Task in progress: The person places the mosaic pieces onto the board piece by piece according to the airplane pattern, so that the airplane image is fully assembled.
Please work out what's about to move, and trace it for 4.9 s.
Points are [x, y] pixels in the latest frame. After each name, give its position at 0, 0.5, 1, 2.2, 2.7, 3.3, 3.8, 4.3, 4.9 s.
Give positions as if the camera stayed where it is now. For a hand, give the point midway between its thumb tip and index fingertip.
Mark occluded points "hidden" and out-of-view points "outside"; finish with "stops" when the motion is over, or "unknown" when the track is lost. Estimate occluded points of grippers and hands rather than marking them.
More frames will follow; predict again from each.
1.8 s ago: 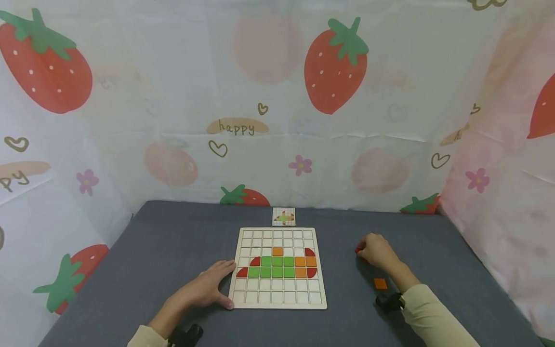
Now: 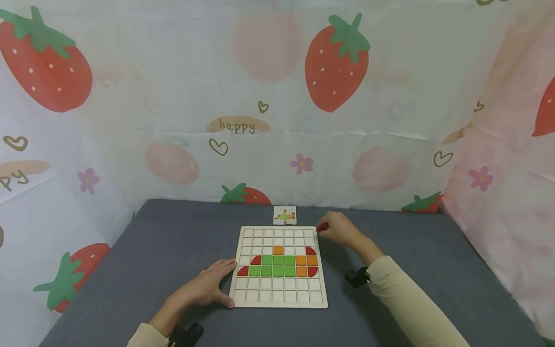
red quarter-circle tile: [321, 228] [305, 229] [294, 231] [277, 239] stops
right hand: [312, 228] [297, 228] [287, 230] [272, 238] [272, 238] [273, 238] [276, 237] [291, 239] [325, 247]

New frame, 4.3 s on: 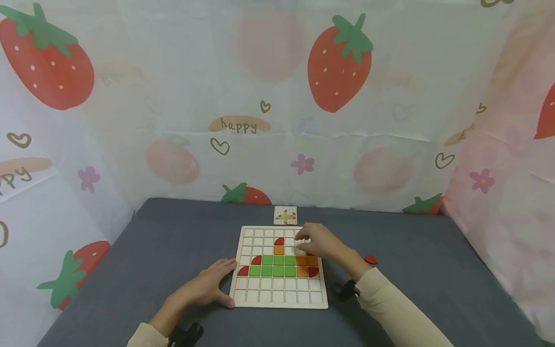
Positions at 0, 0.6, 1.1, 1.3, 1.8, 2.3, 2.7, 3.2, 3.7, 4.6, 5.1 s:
orange square tile: [382, 284] [382, 284] [382, 284] [382, 284] [382, 284] [381, 285] [381, 285] [381, 285] [381, 284] [337, 280] [307, 274]
right hand: [292, 239] [326, 248] [346, 263] [353, 269] [364, 278] [367, 280] [367, 280] [367, 280] [367, 281] [329, 273] [301, 268]

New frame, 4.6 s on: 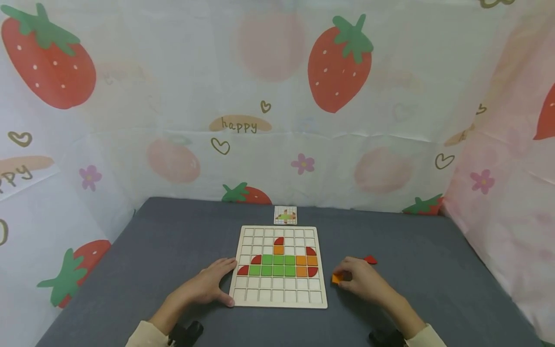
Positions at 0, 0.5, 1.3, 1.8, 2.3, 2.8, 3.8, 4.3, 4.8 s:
orange square tile: [336, 280] [306, 274] [280, 279] [278, 281] stops
right hand: [328, 273] [301, 268] [273, 274] [272, 275] [273, 277] [274, 276] [336, 251] [352, 255] [360, 255]

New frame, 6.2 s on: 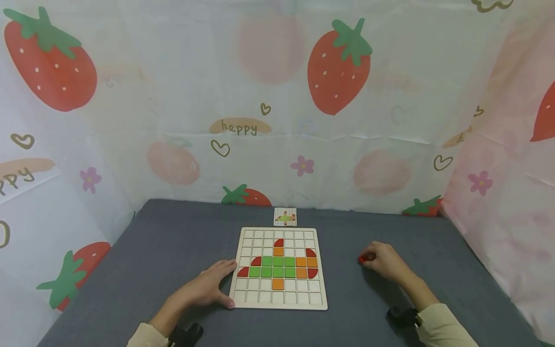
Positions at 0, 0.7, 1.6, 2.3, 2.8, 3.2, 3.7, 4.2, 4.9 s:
red quarter-circle tile: [363, 258] [355, 256] [332, 259] [308, 265] [294, 273] [282, 284] [278, 291] [277, 294] [279, 297]
right hand: [352, 256] [344, 253] [322, 256] [301, 261] [288, 269] [277, 278] [273, 286] [273, 289] unknown

